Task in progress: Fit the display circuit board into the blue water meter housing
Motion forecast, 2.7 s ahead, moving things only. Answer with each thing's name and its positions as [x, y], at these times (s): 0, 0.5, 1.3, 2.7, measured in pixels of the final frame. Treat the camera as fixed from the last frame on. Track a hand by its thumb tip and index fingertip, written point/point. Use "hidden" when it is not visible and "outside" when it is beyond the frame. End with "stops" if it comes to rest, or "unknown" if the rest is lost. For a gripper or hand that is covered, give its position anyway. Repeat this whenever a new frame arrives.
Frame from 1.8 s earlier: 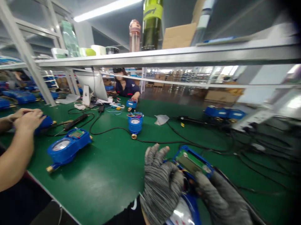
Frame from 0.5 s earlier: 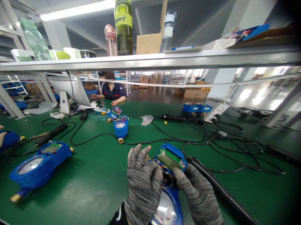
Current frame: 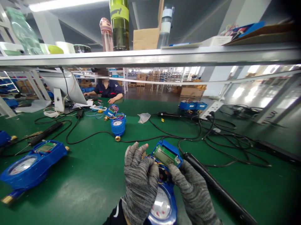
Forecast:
right hand: [173, 163]/[169, 162] [170, 163]/[165, 157] stops

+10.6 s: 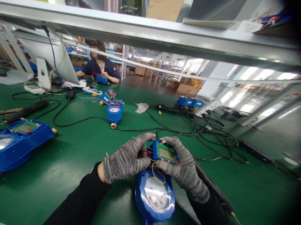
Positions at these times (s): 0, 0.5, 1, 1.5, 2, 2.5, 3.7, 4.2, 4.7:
green LCD circuit board in blue tray: [166, 154] [164, 156] [166, 155] [165, 154] [165, 155] [164, 158] [162, 159] stops
left hand: [149, 159]/[153, 135] [146, 163]/[149, 142] [145, 155]/[144, 145] [159, 171]/[152, 167] [158, 165]/[150, 166] [156, 166]/[153, 150] [143, 178]/[148, 167] [149, 172]/[150, 162] [145, 151]/[146, 143]
right hand: [157, 161]/[164, 142] [156, 165]/[160, 144] [158, 163]/[162, 145] [158, 160]/[161, 143] [157, 161]/[161, 144] [156, 165]/[162, 147] [155, 166]/[160, 148] [154, 168]/[158, 150] [153, 169]/[157, 150]

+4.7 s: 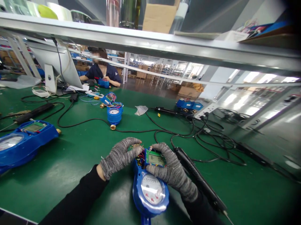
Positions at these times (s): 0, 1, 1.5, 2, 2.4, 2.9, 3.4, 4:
left hand: [139, 149]/[140, 142] [139, 152]/[141, 149] [141, 155]/[141, 152] [140, 154]/[140, 152] [144, 168]/[145, 145] [159, 166]/[152, 150] [157, 164]/[152, 148] [153, 166]/[147, 147]
right hand: [146, 165]/[151, 149] [146, 165]/[151, 149] [147, 165]/[152, 149] [146, 165]/[150, 149] [147, 165]/[151, 149] [146, 167]/[151, 148] [155, 180]/[155, 142] [171, 188]/[173, 167]

